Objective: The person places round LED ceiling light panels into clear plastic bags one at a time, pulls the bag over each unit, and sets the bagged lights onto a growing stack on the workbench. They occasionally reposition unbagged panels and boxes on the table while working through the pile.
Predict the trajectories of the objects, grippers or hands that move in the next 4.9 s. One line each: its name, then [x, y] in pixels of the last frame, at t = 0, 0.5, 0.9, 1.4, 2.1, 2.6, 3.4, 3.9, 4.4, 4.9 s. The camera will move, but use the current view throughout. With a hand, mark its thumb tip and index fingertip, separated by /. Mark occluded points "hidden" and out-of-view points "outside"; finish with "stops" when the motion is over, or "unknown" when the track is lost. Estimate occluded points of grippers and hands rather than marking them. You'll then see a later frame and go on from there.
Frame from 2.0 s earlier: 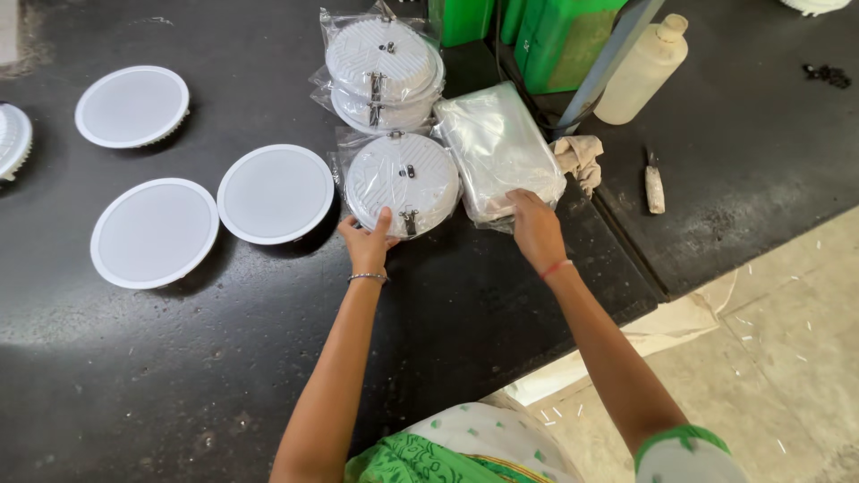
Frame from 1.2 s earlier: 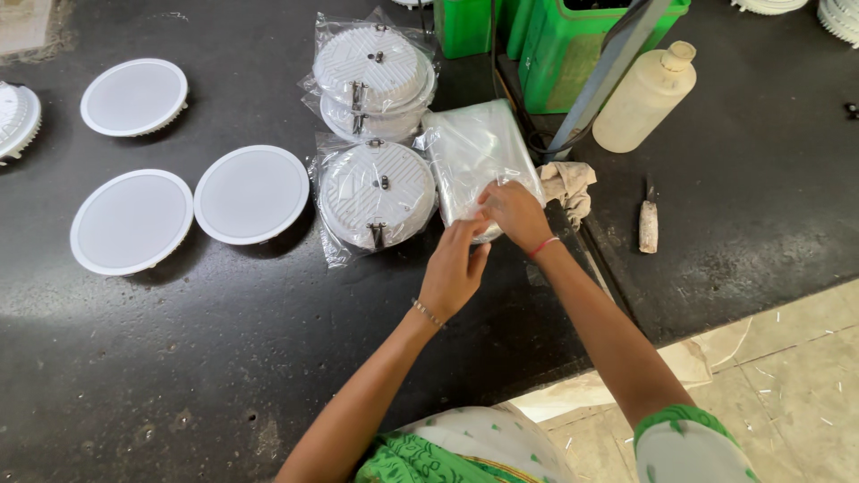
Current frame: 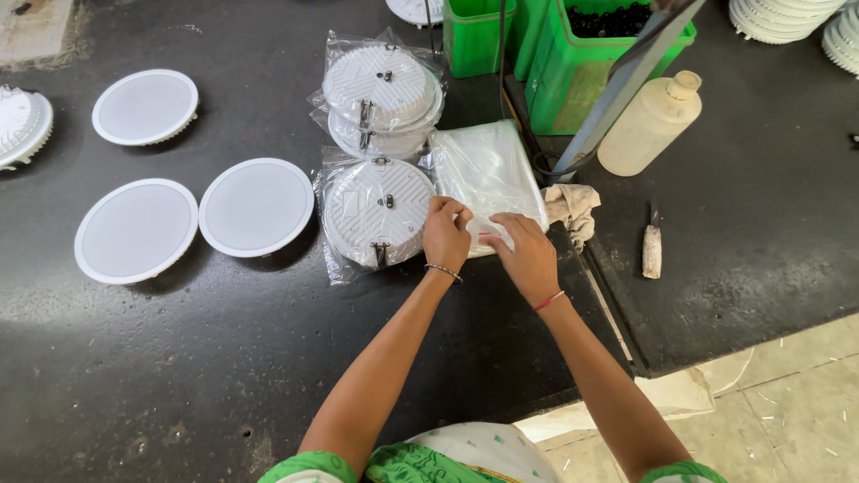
round white LED panel: [136, 231] [136, 231] [136, 231] [136, 231] [136, 231] [136, 231] [136, 231] [136, 231] [136, 231] [118, 242]
clear plastic bag: hidden [481, 183] [488, 199] [625, 292] [352, 390] [169, 447] outside outside outside outside
left hand: [466, 213]/[464, 214] [478, 230]/[482, 209] [486, 233]/[493, 220] [485, 243]/[493, 220] [264, 317]/[270, 308] [36, 422]/[48, 421] outside outside outside [66, 459]/[70, 429]
right hand: [487, 234]/[496, 220] [492, 218]/[491, 216] [541, 255]/[536, 253] [775, 287]/[754, 283] [369, 319]/[377, 299] [204, 316]/[211, 320] outside [39, 421]/[9, 436] [53, 311]/[58, 285] [40, 325]/[49, 302]

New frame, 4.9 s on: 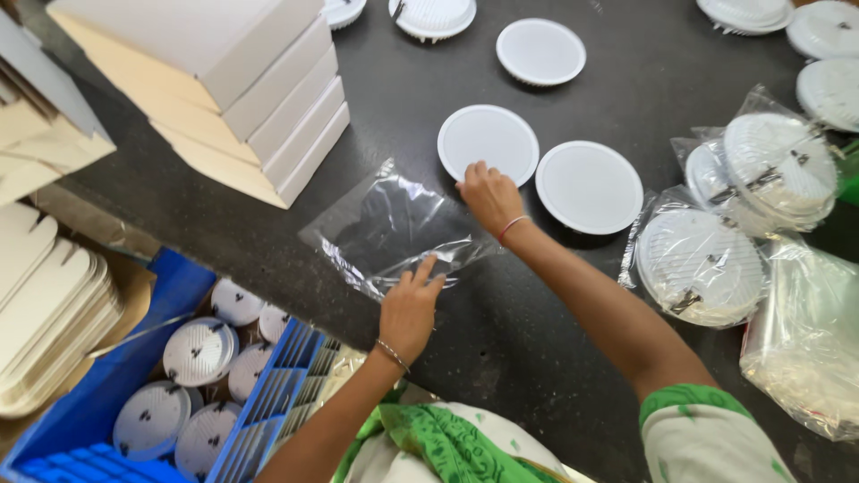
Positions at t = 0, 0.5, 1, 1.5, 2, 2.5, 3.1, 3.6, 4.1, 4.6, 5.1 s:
round white LED panel: [487, 146] [486, 111] [539, 297] [459, 279] [442, 291] [448, 289] [472, 273] [481, 273] [495, 359] [494, 368] [503, 378]
clear plastic bag: [393, 235] [394, 233] [398, 235] [376, 248] [385, 286] [445, 291] [478, 283] [494, 278] [495, 336] [493, 357] [502, 368]
left hand: [428, 295]/[441, 276] [435, 289]/[448, 261] [448, 300]/[464, 258] [449, 320]/[464, 269] [463, 254]/[457, 223] [544, 270]/[529, 269] [449, 371]/[487, 313] [458, 278]/[463, 280] [434, 281]/[454, 289] [503, 296]/[497, 286] [536, 326]/[520, 310]
right hand: [457, 183]/[474, 172] [498, 127]/[500, 127] [614, 284]/[599, 288] [519, 284]/[505, 278] [504, 294]/[491, 288] [512, 309]/[502, 297] [523, 305]/[515, 291] [620, 295]/[592, 297] [536, 314]/[511, 308] [523, 327]/[508, 317] [520, 315]/[513, 312]

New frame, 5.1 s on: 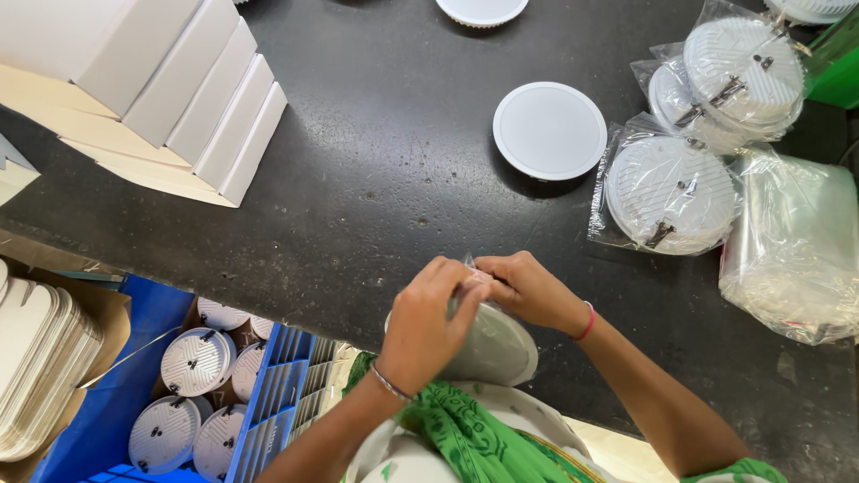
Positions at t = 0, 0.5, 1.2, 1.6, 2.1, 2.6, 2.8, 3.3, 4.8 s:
round white LED panel: [481, 342] [469, 341] [510, 278] [678, 163] [705, 172] stops
round white LED panel: [549, 130] [549, 130] [549, 130] [549, 130] [529, 132] [452, 183] stops
clear plastic bag: [479, 333] [469, 333] [513, 277] [676, 166] [704, 172] stops
left hand: [489, 293]/[471, 279] [467, 283]/[458, 273] [452, 239]/[462, 202] [491, 154]/[470, 135] [485, 136]/[473, 125] [451, 215]/[432, 181] [593, 254]/[585, 208] [830, 317]/[855, 294] [831, 337]/outside
right hand: [478, 282]/[473, 278] [473, 279]/[471, 290] [569, 247]/[565, 243] [759, 188]/[739, 198] [786, 232]/[788, 228] [814, 325]/[836, 310] [833, 328]/[839, 324] [841, 303]/[849, 299] outside

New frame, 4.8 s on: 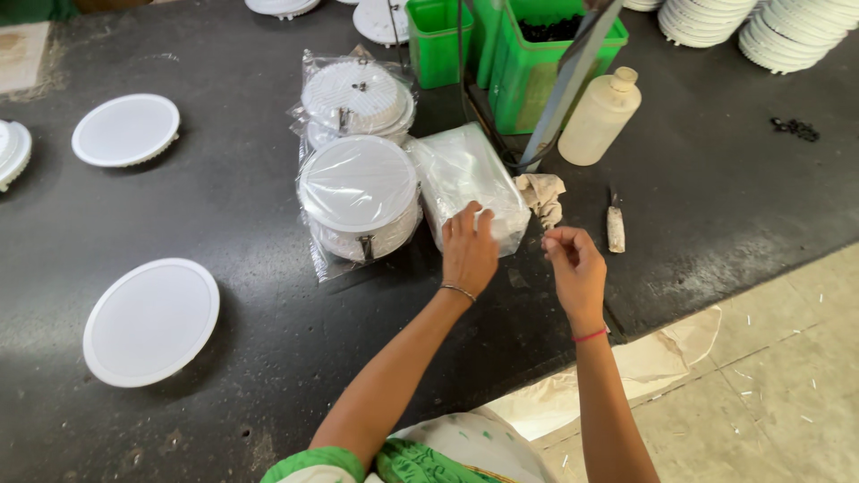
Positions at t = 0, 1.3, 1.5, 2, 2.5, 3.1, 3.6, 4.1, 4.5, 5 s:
round white LED panel: [152, 322] [152, 322] [152, 322] [152, 322] [152, 322] [158, 272] [288, 318] [240, 363] [238, 380] [246, 352]
clear plastic bag: [486, 201] [148, 378] [102, 451] outside outside outside [70, 385] [90, 465] [137, 459] [182, 372]
left hand: [493, 242]/[490, 213] [15, 379]/[45, 378] outside outside outside [51, 438]/[32, 378] [178, 401]/[163, 340] [232, 410]/[211, 355] [176, 335]/[173, 337] [293, 340]/[295, 337]
right hand: [550, 241]/[550, 236] [166, 264]/[157, 271] [95, 317]/[87, 320] outside outside [180, 285]/[176, 279] [325, 290]/[313, 294] [271, 330]/[264, 336] [264, 344]/[256, 350] [308, 331]/[295, 325]

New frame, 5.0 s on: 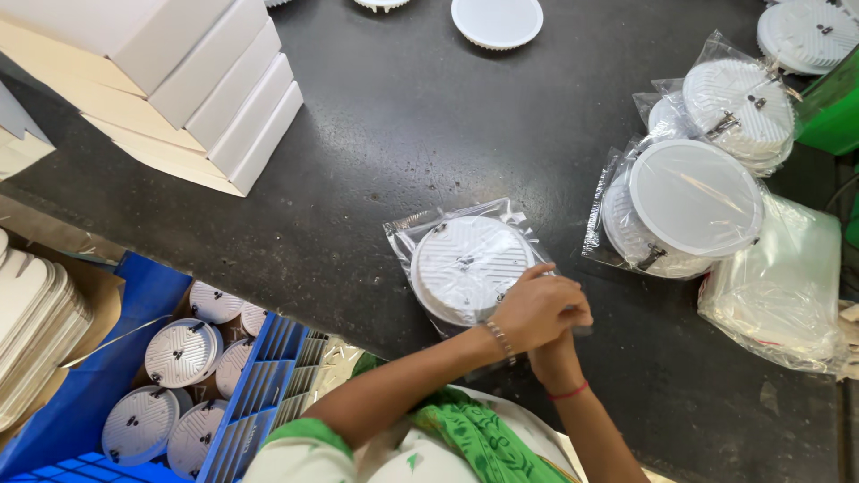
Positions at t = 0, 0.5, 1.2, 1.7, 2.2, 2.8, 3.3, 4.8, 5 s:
round white LED panel: [472, 270] [475, 245] [492, 346] [484, 348] [481, 345] [484, 351] [482, 356] [653, 187] [670, 192]
clear plastic bag: [470, 268] [481, 258] [488, 321] [481, 332] [481, 327] [483, 340] [483, 344] [650, 186] [664, 193]
left hand: [579, 317]/[581, 316] [479, 321]/[502, 299] [445, 253]/[458, 275] [478, 277]/[476, 268] [475, 267]/[496, 245] [502, 266]/[497, 258] [505, 294]/[492, 256] [441, 268]/[432, 220] [455, 284]/[449, 234]
right hand: [556, 303]/[543, 287] [524, 272]/[516, 266] [549, 299]/[521, 286] [506, 309]/[501, 298] [534, 292]/[504, 289] [514, 297]/[505, 292] [517, 293]/[512, 295] [667, 264]/[682, 261] [661, 235]/[671, 226]

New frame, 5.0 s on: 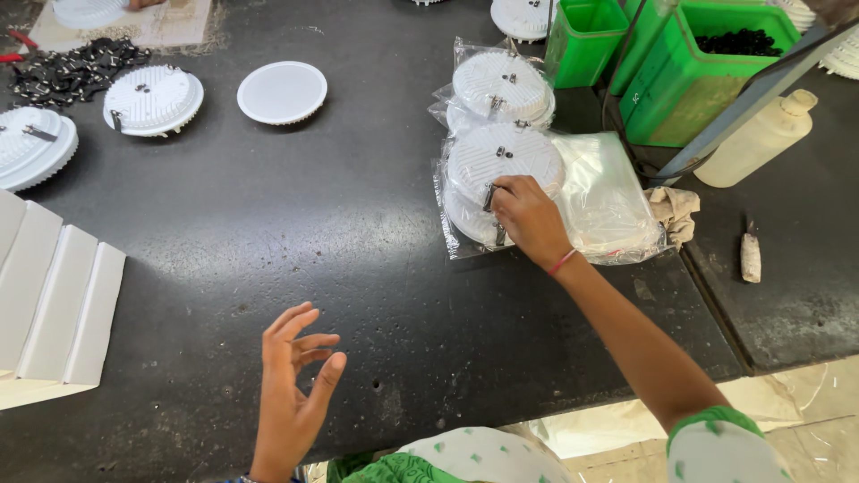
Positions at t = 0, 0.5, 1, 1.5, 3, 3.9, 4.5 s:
left hand: [338, 354]/[312, 312] [472, 325]/[464, 296] [640, 270]/[644, 252] [637, 209]/[644, 204] [642, 214]/[645, 210] [635, 207]/[630, 208] [627, 200]/[629, 202]
right hand: [496, 211]/[496, 202] [593, 251]/[587, 242] [637, 223]/[637, 218] [653, 216]/[663, 206] [640, 204]/[641, 202] [688, 226]/[683, 217] [675, 198]/[683, 193]

